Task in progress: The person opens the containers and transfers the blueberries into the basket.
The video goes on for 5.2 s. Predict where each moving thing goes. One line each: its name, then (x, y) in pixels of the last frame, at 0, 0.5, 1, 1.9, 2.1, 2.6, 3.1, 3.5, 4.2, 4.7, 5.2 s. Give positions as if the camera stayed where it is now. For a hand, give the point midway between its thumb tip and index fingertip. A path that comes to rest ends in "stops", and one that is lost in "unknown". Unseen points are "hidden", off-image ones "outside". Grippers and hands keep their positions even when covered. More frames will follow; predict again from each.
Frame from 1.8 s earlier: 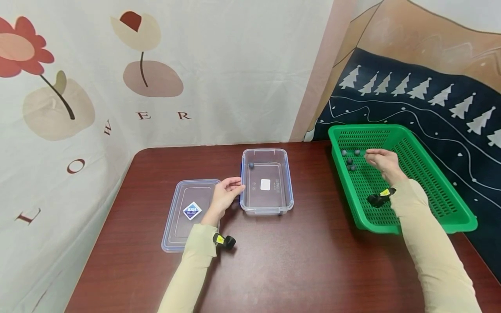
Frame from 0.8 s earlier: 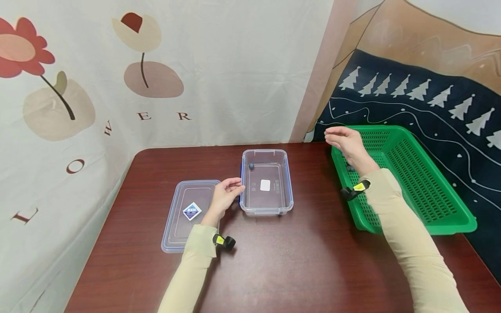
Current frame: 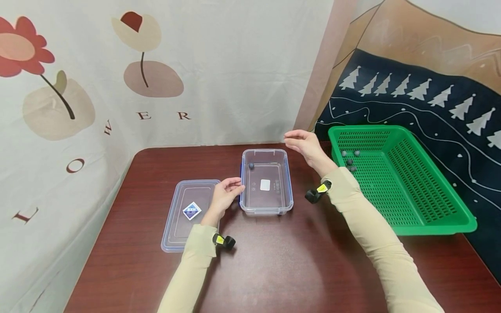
blueberry: (251, 166) (251, 166) (251, 166) (251, 166) (251, 166) (251, 166) (251, 167) (252, 163) (265, 153) (281, 145) (314, 140)
right hand: (279, 138) (256, 147) (248, 151) (245, 162) (245, 164) (242, 168) (242, 169) (244, 164) (259, 152) (276, 144) (308, 139)

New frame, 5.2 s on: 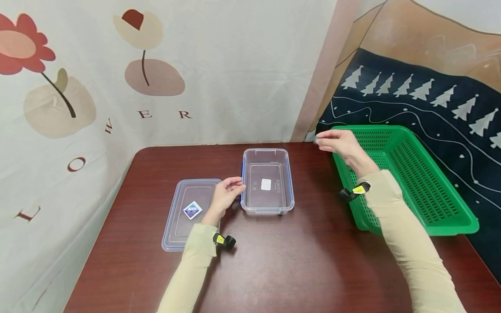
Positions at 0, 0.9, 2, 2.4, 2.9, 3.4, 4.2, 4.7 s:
blueberry: (315, 140) (365, 146) (358, 165) stops
right hand: (310, 139) (360, 144) (365, 150) (351, 143) (326, 142) (301, 149) (264, 179) (256, 193)

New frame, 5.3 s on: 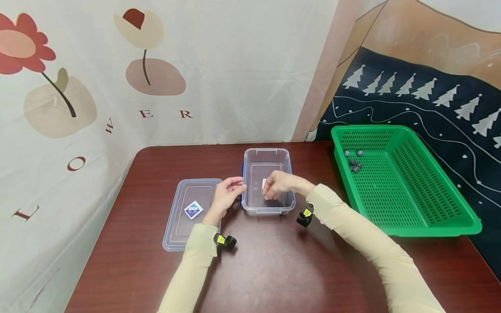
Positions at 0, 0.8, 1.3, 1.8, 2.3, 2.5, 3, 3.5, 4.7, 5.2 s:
blueberry: (282, 212) (282, 212) (282, 212) (282, 212) (282, 212) hidden hidden hidden (271, 180) (297, 168)
right hand: (259, 199) (258, 190) (258, 196) (264, 201) (267, 200) (268, 201) (263, 205) (257, 207) (266, 181) (291, 169)

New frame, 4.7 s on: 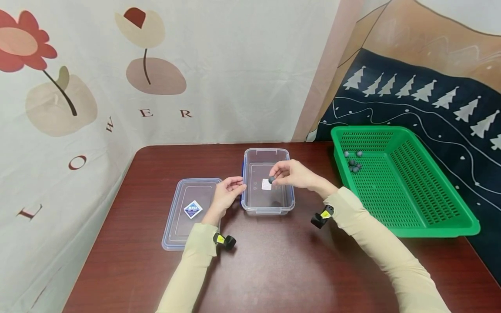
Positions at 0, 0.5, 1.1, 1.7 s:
blueberry: (271, 180) (297, 169) (334, 159) (368, 162)
right hand: (266, 181) (291, 169) (329, 160) (365, 164)

